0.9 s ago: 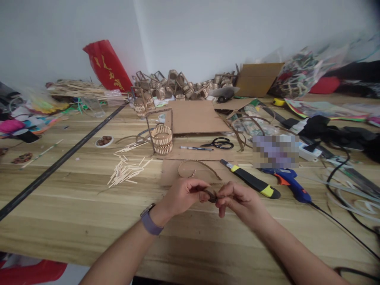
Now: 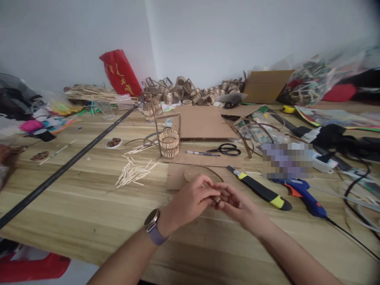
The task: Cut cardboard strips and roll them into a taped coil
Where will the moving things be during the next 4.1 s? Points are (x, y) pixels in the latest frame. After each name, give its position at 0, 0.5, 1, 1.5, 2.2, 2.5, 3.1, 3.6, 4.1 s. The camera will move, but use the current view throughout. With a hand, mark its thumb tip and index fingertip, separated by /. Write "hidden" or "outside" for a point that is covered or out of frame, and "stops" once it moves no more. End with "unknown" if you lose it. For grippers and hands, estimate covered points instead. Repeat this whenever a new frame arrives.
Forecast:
small rolled cardboard coil: (216, 199) (217, 194) (218, 193) (217, 202) (218, 215) (217, 212) (225, 183) (221, 190) (218, 189)
bunch of curved cardboard strips: (151, 139) (153, 138) (152, 131) (171, 40) (228, 173) (229, 174) (233, 174) stops
long cardboard strip with blue print: hidden hidden hidden hidden hidden hidden (214, 155) (215, 162) (212, 163)
left hand: (214, 199)/(223, 196) (150, 144)/(147, 138) (152, 130)/(149, 126) (141, 54)/(142, 59) (194, 154)/(202, 150) (203, 174)/(212, 165) (206, 146)/(202, 149) (219, 196)/(215, 177) (217, 196)/(219, 185)
right hand: (218, 202)/(210, 188) (219, 197)/(212, 184) (220, 195)/(214, 184) (219, 209)/(213, 194) (217, 225)/(213, 210) (217, 222)/(212, 207) (229, 183)/(223, 175) (227, 192)/(222, 178) (223, 190)/(222, 183)

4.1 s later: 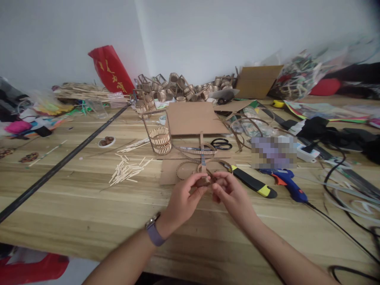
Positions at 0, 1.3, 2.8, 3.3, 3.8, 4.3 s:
small rolled cardboard coil: (208, 180) (203, 188) (204, 191) stops
long cardboard strip with blue print: (202, 157) (226, 167) (267, 202) (262, 210) (270, 214) (266, 204)
left hand: (206, 188)/(209, 177) (211, 190)/(211, 186) (208, 190)/(212, 186) (207, 187)/(205, 181) (209, 190)/(207, 184) (206, 194)/(208, 193)

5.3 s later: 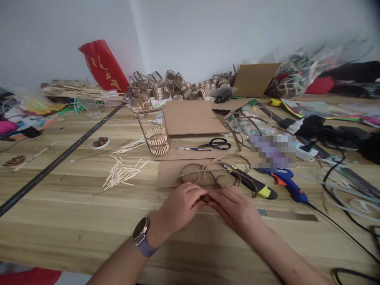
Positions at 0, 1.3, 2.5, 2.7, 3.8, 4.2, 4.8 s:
small rolled cardboard coil: (205, 198) (203, 196) (204, 189) (205, 191) (196, 184) (202, 191) (204, 194)
bunch of curved cardboard strips: (223, 171) (223, 171) (223, 171) (223, 171) (222, 169) (223, 174) (194, 124)
long cardboard strip with blue print: (267, 214) (278, 190) (228, 227) (236, 231) (215, 224) (224, 228) (223, 217)
curled cardboard strip: (191, 172) (191, 172) (191, 172) (191, 172) (191, 172) (191, 172) (201, 135)
left hand: (202, 199)/(208, 195) (212, 206)/(205, 194) (205, 198)/(209, 182) (206, 200)/(210, 183) (205, 190)/(203, 179) (209, 201)/(209, 187) (209, 206)/(212, 191)
right hand: (210, 201)/(206, 198) (219, 210)/(213, 210) (215, 201)/(213, 197) (216, 201)/(211, 199) (221, 177)/(219, 167) (207, 166)/(205, 164) (205, 119)/(198, 104)

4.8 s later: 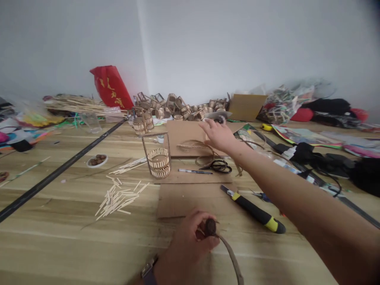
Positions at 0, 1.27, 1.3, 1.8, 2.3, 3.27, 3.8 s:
small rolled cardboard coil: (210, 227) (212, 231) (211, 231) (210, 228) (204, 220) (203, 220) (201, 217)
long cardboard strip with blue print: (233, 259) (234, 279) (234, 279) (233, 273) (227, 252) (223, 250) (217, 249)
black and yellow utility knife: (254, 211) (259, 207) (259, 207) (270, 222) stops
left hand: (217, 243)/(218, 223) (218, 243)/(217, 226) (218, 243)/(217, 226) (219, 238)/(216, 223) (208, 226)/(206, 216) (209, 224)/(206, 214) (207, 224)/(205, 210)
right hand: (207, 143)/(201, 128) (248, 212)/(256, 211) (246, 213)/(251, 211) (215, 225)/(208, 209) unknown

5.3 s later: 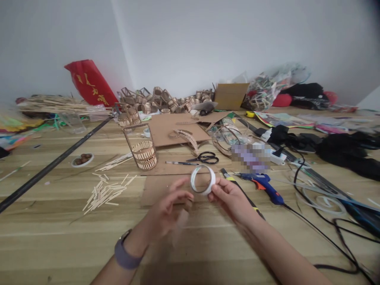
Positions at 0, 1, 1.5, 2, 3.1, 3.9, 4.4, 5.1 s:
small rolled cardboard coil: (188, 206) (193, 212) (188, 205) (190, 203) (196, 217) (196, 219) (185, 204) (184, 199)
long cardboard strip with blue print: (177, 234) (208, 245) (207, 237) (208, 236) (189, 256) (189, 255) (193, 249) (174, 227)
white tape roll: (203, 180) (186, 186) (179, 183) (178, 180) (193, 187) (194, 190) (182, 184) (181, 186)
black scissors: (202, 158) (202, 158) (201, 157) (214, 160) (226, 201) (227, 204) (224, 185) (213, 204)
small piece of white tape: hidden hidden hidden hidden hidden (203, 182) (207, 168) (197, 192)
left hand: (190, 213)/(194, 199) (196, 219)/(199, 205) (194, 212)/(196, 200) (198, 211)/(196, 196) (197, 230)/(203, 212) (197, 230)/(204, 214) (192, 211)/(190, 200) (189, 204)/(190, 194)
right hand: (211, 186)/(208, 189) (216, 185)/(212, 180) (207, 162)/(205, 163) (218, 156)/(215, 154) (217, 211)/(209, 198) (217, 215)/(215, 208) (219, 189)/(219, 180) (210, 206)/(205, 193)

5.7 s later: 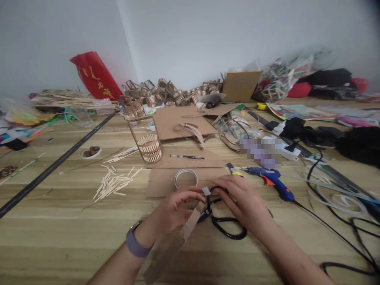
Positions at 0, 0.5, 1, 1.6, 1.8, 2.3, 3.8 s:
small rolled cardboard coil: (199, 207) (187, 204) (199, 204) (201, 207) (201, 208) (201, 207) (203, 212)
long cardboard strip with blue print: (179, 240) (166, 238) (206, 263) (207, 267) (206, 269) (206, 268) (197, 260)
small piece of white tape: (206, 191) (223, 194) (213, 202) (210, 203) (212, 205) (210, 208) (211, 203)
left hand: (202, 214)/(206, 202) (196, 202)/(200, 193) (208, 217)/(208, 202) (211, 221)/(209, 201) (211, 219)/(208, 203) (209, 221)/(208, 203) (212, 227)/(214, 211)
right hand: (219, 187)/(211, 183) (226, 191)/(225, 196) (210, 201)/(217, 203) (208, 199)/(213, 203) (209, 200)/(213, 205) (208, 202)/(214, 207) (213, 206)/(213, 205)

